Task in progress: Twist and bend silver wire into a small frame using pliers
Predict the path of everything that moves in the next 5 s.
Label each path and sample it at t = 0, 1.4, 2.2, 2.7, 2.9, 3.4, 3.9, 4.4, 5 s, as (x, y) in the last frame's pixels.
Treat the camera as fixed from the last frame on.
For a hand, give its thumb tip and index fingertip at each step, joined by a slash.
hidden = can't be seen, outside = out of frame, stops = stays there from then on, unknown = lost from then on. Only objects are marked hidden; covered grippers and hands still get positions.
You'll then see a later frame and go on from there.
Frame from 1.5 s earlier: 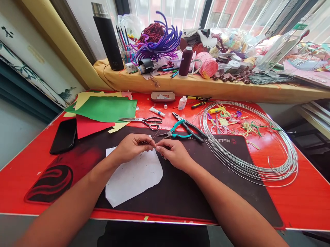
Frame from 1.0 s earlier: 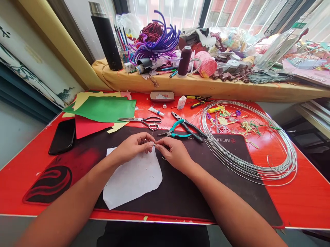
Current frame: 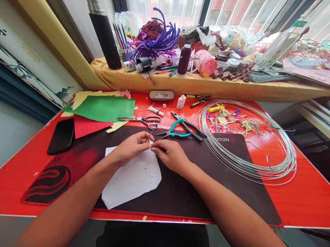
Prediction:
small silver wire frame: (151, 143) (152, 143) (146, 133) (137, 130) (131, 121) (144, 132) (139, 130) (141, 129) (126, 121)
teal-handled pliers: (172, 132) (172, 132) (172, 132) (171, 129) (174, 123) (148, 136) (144, 133) (144, 136) (147, 140)
left hand: (155, 144)/(154, 141) (154, 143)/(155, 141) (145, 130)/(143, 137) (140, 127)/(144, 126) (132, 122)/(136, 125) (143, 132)/(146, 133) (137, 127)/(141, 129) (139, 125)/(143, 127) (130, 121)/(132, 122)
right hand: (153, 149)/(149, 148) (155, 147)/(151, 147) (168, 131)/(166, 129) (174, 136)/(173, 134) (175, 127)/(173, 127) (153, 134)/(155, 144) (152, 132)/(144, 133) (152, 135)/(139, 138) (148, 143)/(145, 140)

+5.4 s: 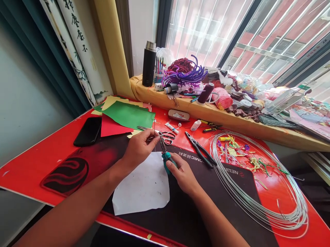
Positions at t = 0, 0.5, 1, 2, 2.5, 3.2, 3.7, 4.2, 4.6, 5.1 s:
small silver wire frame: (156, 135) (157, 137) (157, 137) (157, 141) (158, 140) stops
right hand: (166, 160)/(161, 156) (167, 160)/(162, 156) (166, 160)/(162, 157) (164, 162)/(164, 164) (166, 159)/(164, 160) (166, 162)/(166, 165) (166, 164)/(164, 164) (165, 163)/(162, 160) (164, 164)/(161, 159) (164, 165)/(161, 163)

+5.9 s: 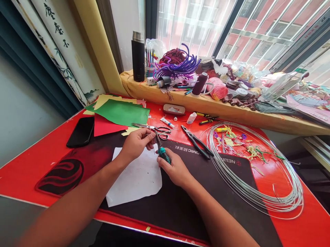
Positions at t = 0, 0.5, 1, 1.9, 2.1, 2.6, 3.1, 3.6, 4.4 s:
small silver wire frame: (153, 137) (145, 126) (147, 126) (174, 147) (171, 147) (166, 146) (159, 138) (146, 134) (149, 137)
teal-handled pliers: (162, 151) (166, 149) (166, 148) (183, 141) (178, 143) (174, 144) (176, 143) (165, 149) (161, 153)
left hand: (158, 133)/(154, 139) (145, 127)/(142, 133) (152, 126)/(150, 130) (164, 155)/(179, 153) (166, 151)/(175, 148) (168, 144)/(165, 134) (159, 135)/(162, 140) (148, 127)/(150, 132) (156, 130)/(153, 134)
right hand: (158, 158)/(156, 155) (162, 154)/(159, 150) (162, 154)/(159, 148) (181, 141)/(175, 143) (175, 144)/(170, 144) (172, 145)/(167, 147) (174, 144)/(168, 143) (161, 153)/(158, 152) (158, 158)/(158, 161)

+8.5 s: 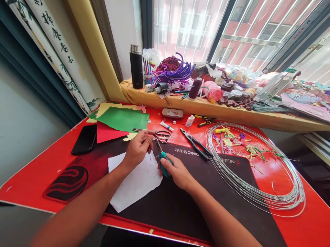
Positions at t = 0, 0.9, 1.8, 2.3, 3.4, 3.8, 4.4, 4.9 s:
small silver wire frame: (150, 142) (148, 142) (148, 143) (146, 142) (147, 142) (137, 137) (142, 139) (151, 144)
teal-handled pliers: (162, 155) (161, 156) (159, 157) (156, 159) (158, 158) (166, 150) (178, 141) (171, 145)
left hand: (154, 135)/(155, 134) (154, 134)/(154, 135) (153, 134)/(155, 136) (152, 133)/(154, 136) (152, 133)/(154, 134) (139, 127)/(144, 128) (146, 129)/(150, 133) (155, 138)/(155, 142)
right hand: (160, 159)/(160, 166) (158, 160)/(156, 163) (156, 162)/(158, 169) (154, 165)/(157, 169) (156, 163)/(157, 170) (163, 154)/(162, 152) (175, 145)/(180, 137) (176, 142)/(177, 140)

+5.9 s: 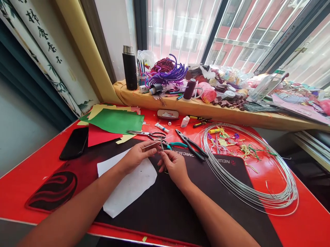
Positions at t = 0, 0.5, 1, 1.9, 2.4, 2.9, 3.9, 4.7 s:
small silver wire frame: (161, 145) (155, 148) (155, 147) (155, 152) (158, 152) (157, 151) (155, 149) (148, 152)
left hand: (158, 150)/(161, 143) (157, 144)/(159, 146) (157, 146)/(158, 151) (159, 150)/(163, 153) (161, 154)/(162, 155) (161, 152)/(161, 153) (156, 148)/(158, 147) (150, 147)/(148, 148)
right hand: (160, 152)/(157, 156) (154, 160)/(154, 168) (153, 162)/(154, 171) (171, 145)/(163, 151) (171, 146)/(166, 153) (171, 145)/(166, 152) (158, 156)/(158, 166) (166, 152)/(164, 158)

